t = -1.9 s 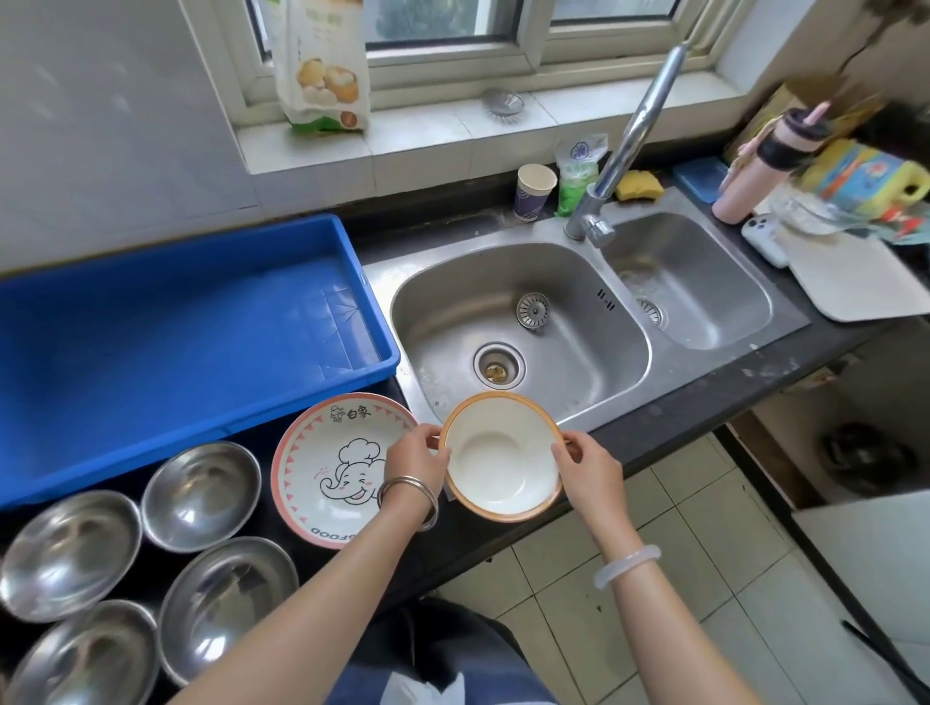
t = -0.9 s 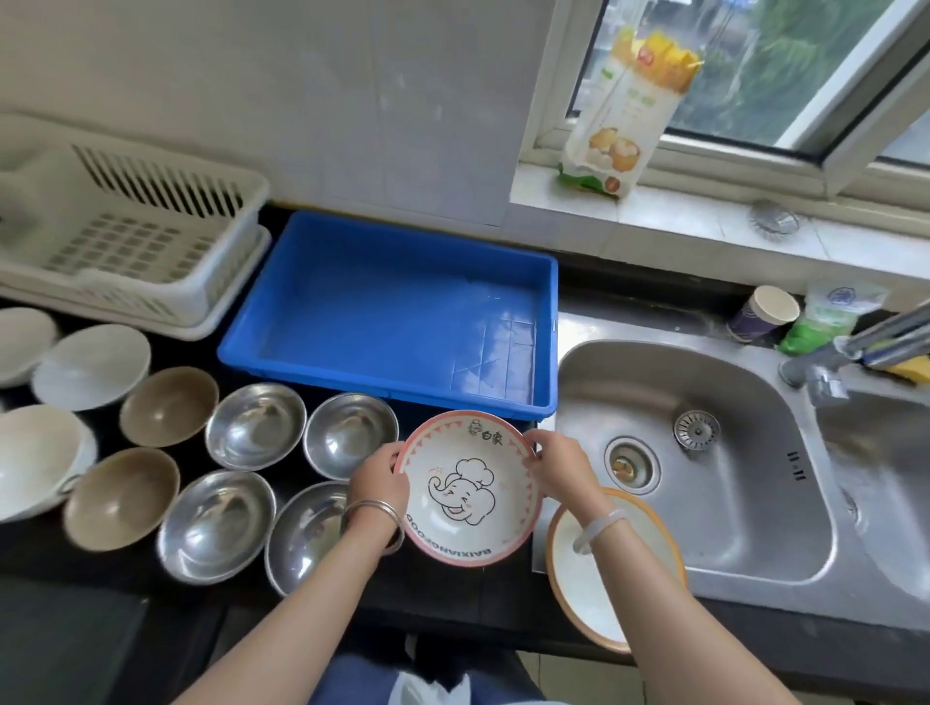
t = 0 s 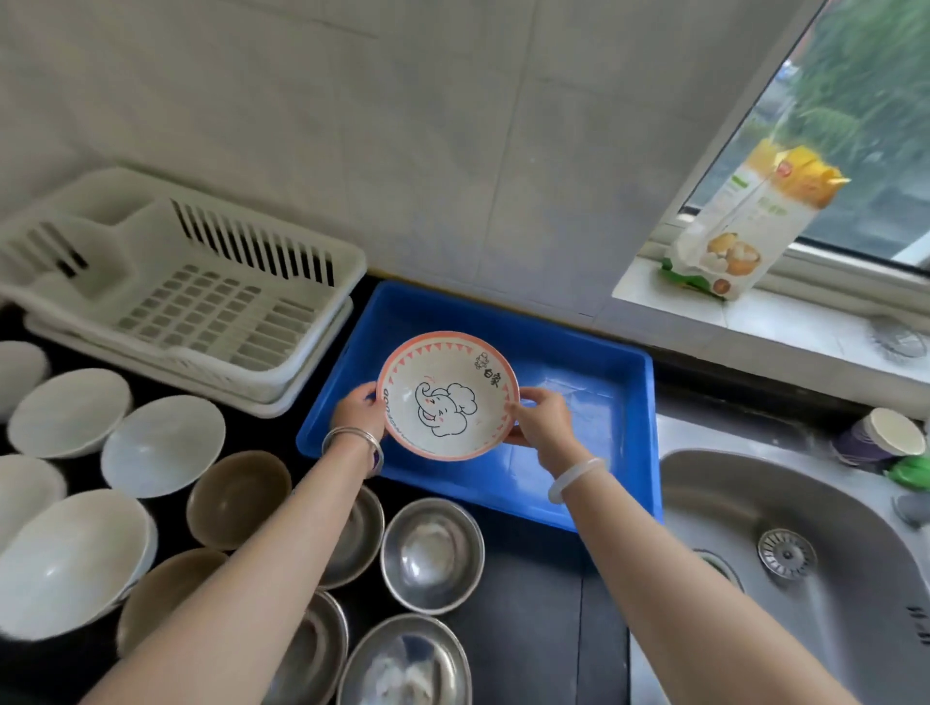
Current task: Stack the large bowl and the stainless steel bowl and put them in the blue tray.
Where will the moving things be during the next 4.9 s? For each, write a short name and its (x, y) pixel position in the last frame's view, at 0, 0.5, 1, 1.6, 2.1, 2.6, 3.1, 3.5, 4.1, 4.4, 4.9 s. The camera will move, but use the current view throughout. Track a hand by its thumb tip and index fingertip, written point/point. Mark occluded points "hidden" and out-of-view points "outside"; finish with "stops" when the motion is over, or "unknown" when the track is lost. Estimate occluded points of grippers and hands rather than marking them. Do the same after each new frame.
orange-rimmed white bowl: outside outside outside outside outside outside outside (669, 624) (461, 375) (427, 339) (421, 345)
large elephant-print bowl: (448, 395) (426, 387) (421, 372) (419, 349) (418, 392) stops
left hand: (384, 402)/(395, 390) (374, 387)/(383, 371) (380, 397)/(382, 392) (379, 372)/(383, 370) (420, 411)/(411, 404) (659, 636)/(649, 602) (687, 699)/(687, 672) (618, 563)/(613, 561) (400, 371)/(402, 363) (375, 336)/(374, 332) (374, 349)/(374, 345)
right hand: (506, 407)/(507, 394) (480, 399)/(481, 391) (463, 401)/(464, 395) (459, 376)/(463, 373) (490, 397)/(479, 396) (736, 648)/(726, 618) outside (742, 640)/(732, 610) (518, 373)/(511, 370) (481, 338)/(474, 333) (470, 340)/(464, 338)

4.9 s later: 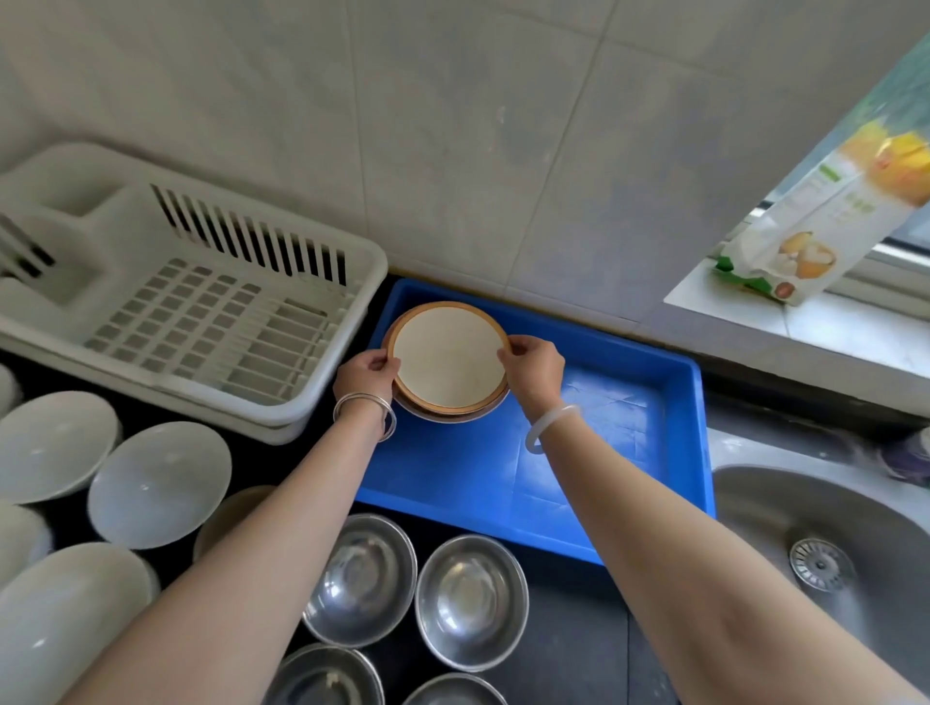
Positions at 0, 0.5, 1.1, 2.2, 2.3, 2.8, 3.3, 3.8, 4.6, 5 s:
small stainless steel bowl: (471, 602) (471, 602) (471, 602) (551, 651) (548, 662) (529, 660) (535, 628) (579, 467) (563, 402) (561, 373)
stainless steel bowl: (455, 690) (455, 690) (455, 690) (492, 668) (490, 665) (492, 663) (523, 630) (570, 506) (558, 441) (557, 412)
left hand: (397, 363)/(395, 356) (401, 368)/(397, 353) (413, 602)/(411, 586) (461, 634)/(469, 621) (462, 631)/(466, 615) (464, 652)/(460, 624) (476, 620)/(472, 591) (530, 449)/(527, 443) (526, 407)/(526, 410) (532, 388)/(529, 383)
right hand: (506, 352)/(497, 348) (513, 354)/(504, 343) (538, 516)/(521, 506) (598, 634)/(594, 644) (597, 645)/(591, 653) (573, 644)/(580, 630) (583, 607)/(581, 602) (623, 456)/(617, 452) (600, 400)/(597, 401) (596, 380)/(591, 382)

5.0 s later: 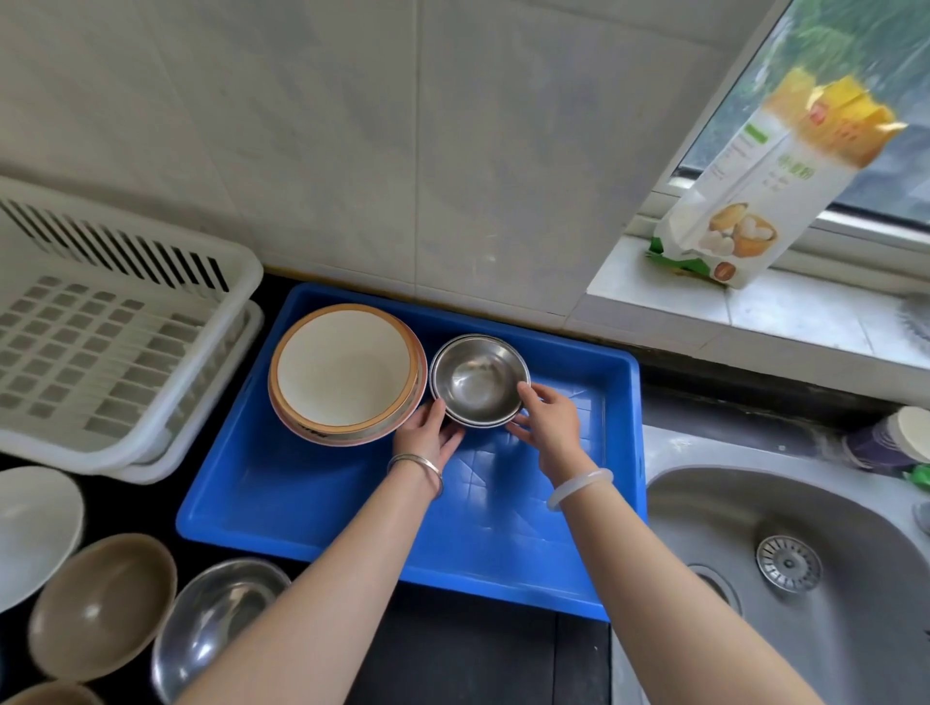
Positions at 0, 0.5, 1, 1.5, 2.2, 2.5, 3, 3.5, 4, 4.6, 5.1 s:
small stainless steel bowl: (480, 379) (472, 412) stops
small stainless steel bowl: (218, 625) (218, 625) (218, 625) (236, 631) outside outside (281, 670) (486, 420) (492, 371) (482, 375) (482, 374)
stainless steel bowl: outside outside outside outside outside outside (302, 642) (488, 420) (490, 380) (482, 410) (481, 416)
left hand: (444, 398)/(447, 392) (435, 426)/(429, 418) (303, 645)/(303, 610) outside outside outside (206, 703)/(196, 696) (433, 436)/(439, 420) (453, 385)/(449, 387) (459, 404)/(433, 387) (402, 465)/(400, 442)
right hand: (520, 385)/(519, 386) (537, 404)/(521, 405) (381, 596)/(366, 605) (290, 635)/(292, 602) outside outside/(290, 697) (345, 643)/(333, 618) (537, 427)/(531, 415) (537, 371)/(528, 367) (521, 374)/(520, 362) (514, 429)/(496, 434)

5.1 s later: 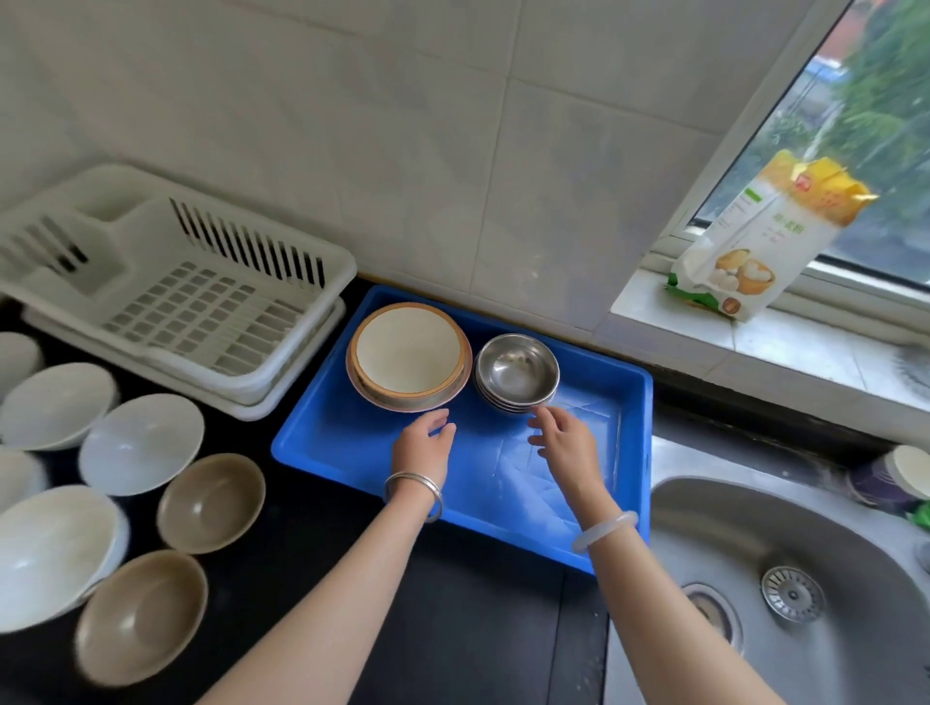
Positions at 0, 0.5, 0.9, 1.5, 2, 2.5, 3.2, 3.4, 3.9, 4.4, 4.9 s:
brown bowl: (211, 503) (211, 503) (215, 501) (153, 596) (166, 616) (236, 524) (567, 444) (582, 440) (589, 403) stops
brown bowl: (141, 616) (141, 616) (159, 607) (167, 633) (185, 616) (253, 528) (568, 452) (581, 448) (588, 410) (588, 406) hidden
left hand: (449, 424)/(447, 410) (191, 608)/(181, 578) (123, 670)/(64, 645) (81, 660)/(104, 634) (106, 654)/(112, 637) (170, 538)/(178, 530) (528, 450)/(534, 440) (550, 450)/(560, 442) (568, 422)/(578, 417) (566, 418)/(580, 413) (441, 440)/(445, 429)
right hand: (541, 409)/(526, 413) (300, 522)/(302, 513) (252, 504)/(263, 485) (210, 557)/(199, 562) (203, 577)/(216, 554) (278, 510)/(282, 496) (588, 480)/(584, 468) (601, 477)/(595, 462) (602, 431)/(598, 422) (609, 426)/(606, 421) (514, 455)/(496, 454)

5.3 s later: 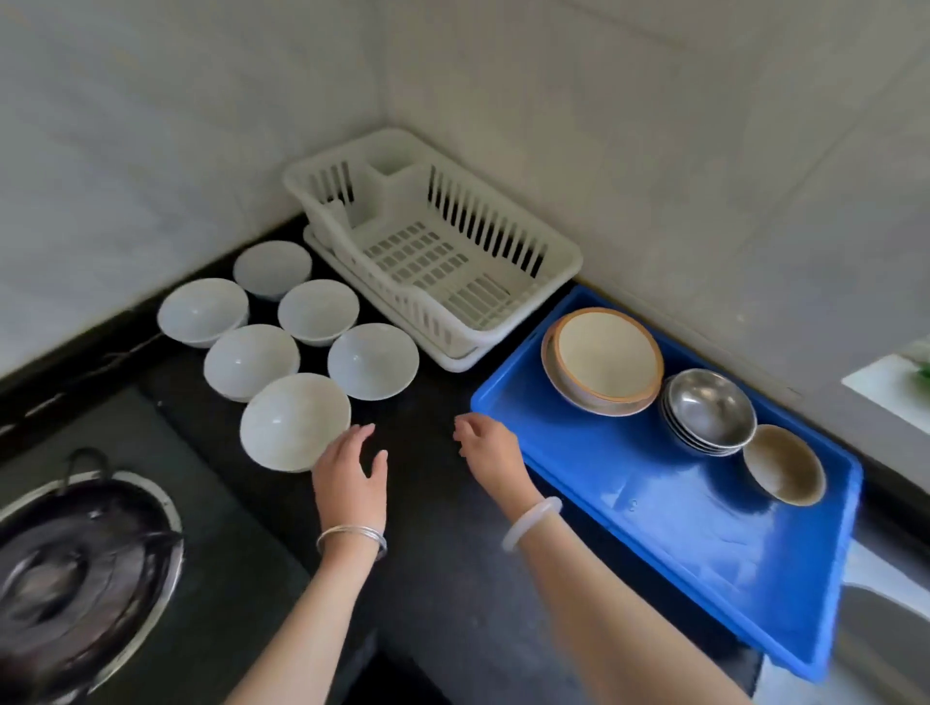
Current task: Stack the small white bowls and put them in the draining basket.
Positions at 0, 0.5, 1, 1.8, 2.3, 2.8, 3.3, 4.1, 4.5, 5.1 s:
small white bowl: (372, 360) (376, 361) (355, 353) (301, 420) (300, 421) (360, 263) (425, 209) stops
white bowl with dark markings: (295, 422) (303, 423) (306, 424) (310, 431) (309, 435) (370, 310) (431, 245) stops
left hand: (380, 452)/(369, 428) (283, 460)/(236, 434) (273, 458)/(255, 427) (266, 452)/(259, 435) (258, 444)/(253, 430) (313, 277)/(307, 267) (390, 219)/(395, 211) (394, 222)/(401, 216) (383, 213)/(397, 220) (276, 321)/(270, 304)
right hand: (461, 421)/(452, 422) (398, 387)/(402, 388) (393, 374)/(385, 368) (341, 408)/(342, 401) (338, 420)/(339, 404) (401, 274)/(401, 265) (453, 220)/(454, 221) (455, 211)/(455, 224) (464, 210)/(453, 218) (353, 302)/(353, 322)

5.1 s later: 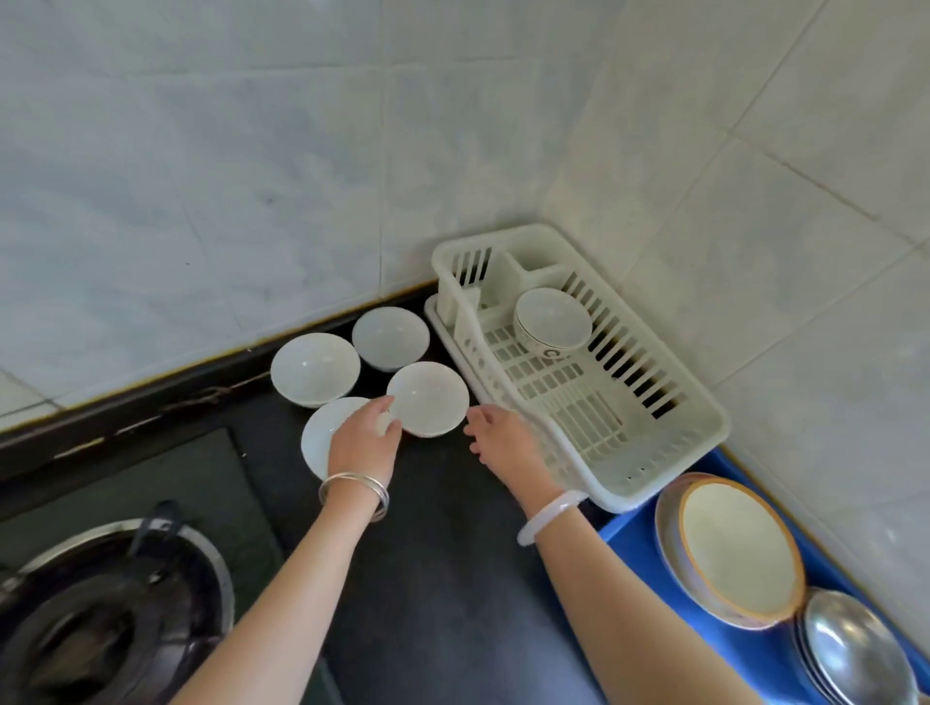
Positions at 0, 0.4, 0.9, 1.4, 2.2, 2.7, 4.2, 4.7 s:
small white bowl: (427, 398) (426, 398) (392, 391) (346, 436) (368, 421) (568, 351) (627, 392) (620, 390)
small white bowl: (337, 436) (350, 441) (349, 444) (349, 461) (369, 445) (559, 388) (615, 421) (606, 416)
left hand: (394, 417)/(390, 393) (330, 467)/(292, 427) (301, 451)/(310, 432) (313, 452)/(307, 435) (332, 434)/(326, 407) (523, 348)/(524, 324) (575, 375)/(585, 372) (381, 379)/(372, 360)
right hand: (473, 412)/(465, 430) (444, 428)/(445, 422) (431, 411)/(422, 408) (388, 437)/(386, 442) (403, 397)/(401, 398) (610, 325)/(594, 352) (662, 377)/(651, 384) (460, 366)/(452, 377)

